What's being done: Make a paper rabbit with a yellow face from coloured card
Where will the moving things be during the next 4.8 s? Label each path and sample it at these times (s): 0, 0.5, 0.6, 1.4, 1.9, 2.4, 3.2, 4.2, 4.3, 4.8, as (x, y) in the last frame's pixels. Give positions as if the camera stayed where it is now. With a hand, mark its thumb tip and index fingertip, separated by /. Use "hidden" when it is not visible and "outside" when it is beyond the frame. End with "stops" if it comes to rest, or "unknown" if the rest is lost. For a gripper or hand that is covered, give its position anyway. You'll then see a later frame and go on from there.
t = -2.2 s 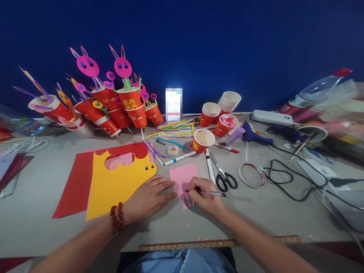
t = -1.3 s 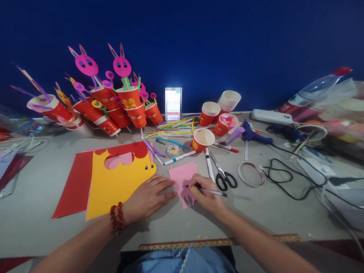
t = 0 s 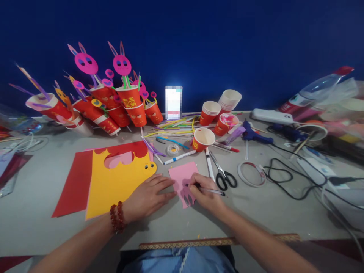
right hand: (192, 185)/(193, 191) (192, 185)/(195, 191) (192, 186)/(195, 191) (193, 187)/(198, 194) (193, 188)/(199, 195) (194, 189)/(198, 195) (193, 189)/(197, 195) (195, 186)/(198, 193) (194, 185)/(196, 190) (198, 180)/(190, 176)

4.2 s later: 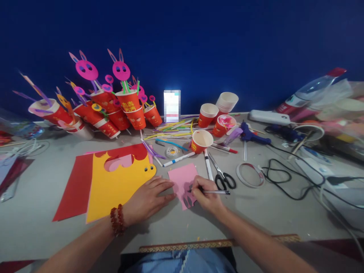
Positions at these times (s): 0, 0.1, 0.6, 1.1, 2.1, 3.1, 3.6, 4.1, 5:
black ballpoint pen: (212, 192) (212, 191) (205, 193) (206, 175) stops
white marker with blue tip: (179, 159) (179, 159) (179, 159) (179, 159) (203, 187) (199, 189) (199, 192) stops
left hand: (166, 202)/(177, 197) (167, 201)/(177, 197) (166, 201)/(176, 197) (164, 194)/(172, 190) (179, 193)/(177, 191) (167, 195)/(174, 196) (169, 197)/(177, 197) stops
right hand: (194, 188)/(197, 195) (193, 187)/(195, 191) (197, 181)/(189, 178) (209, 176)/(198, 169) (186, 189)/(186, 190) (188, 195)/(189, 196) stops

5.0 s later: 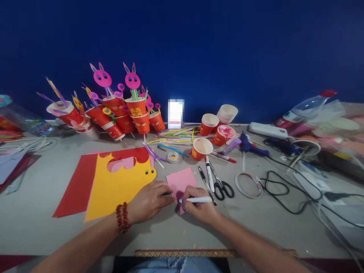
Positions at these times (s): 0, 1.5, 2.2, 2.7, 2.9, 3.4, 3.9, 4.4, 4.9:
right hand: (187, 201)/(186, 205) (187, 200)/(186, 203) (187, 201)/(187, 204) (188, 203)/(189, 205) (188, 203)/(189, 206) (189, 198)/(190, 202) (190, 195)/(192, 198) stops

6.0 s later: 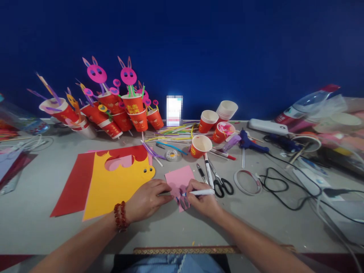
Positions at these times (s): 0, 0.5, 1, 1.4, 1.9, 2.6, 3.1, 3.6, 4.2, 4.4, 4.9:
white marker with blue tip: (198, 193) (199, 192) (198, 192) (198, 191) (198, 191) (199, 191) (198, 192) (198, 191) (198, 192) (198, 192) (202, 200)

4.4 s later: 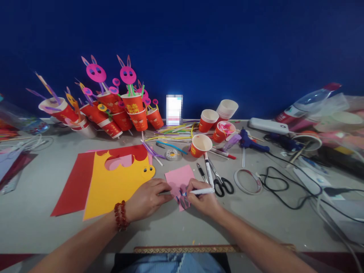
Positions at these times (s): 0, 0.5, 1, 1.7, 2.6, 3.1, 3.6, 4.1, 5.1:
white marker with blue tip: (198, 191) (203, 201) (211, 220) (195, 243) (202, 207) (172, 141) (162, 140) stops
black-handled scissors: (219, 180) (219, 180) (219, 180) (219, 180) (219, 180) (219, 180) (219, 181) (239, 191) (196, 219)
left hand: (166, 198)/(175, 199) (167, 196)/(174, 198) (165, 199)/(172, 190) (168, 229)/(177, 204) (176, 196)/(179, 187) (161, 146)/(163, 144) (174, 180)/(172, 174) (171, 177)/(171, 178) (164, 179)/(162, 177)
right hand: (189, 194)/(190, 198) (189, 191)/(193, 196) (188, 204)/(191, 206) (175, 225)/(179, 222) (177, 191)/(179, 195) (236, 189)/(231, 190) (225, 188)/(225, 187) (241, 200)/(237, 195) (206, 241)/(199, 229)

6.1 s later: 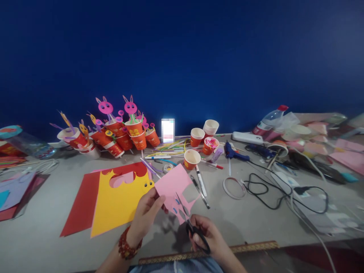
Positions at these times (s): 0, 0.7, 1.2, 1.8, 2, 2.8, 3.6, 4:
small pink card sheet: (175, 189) (172, 191) (171, 191) (173, 194) (174, 193) (172, 195) (173, 197) (175, 199)

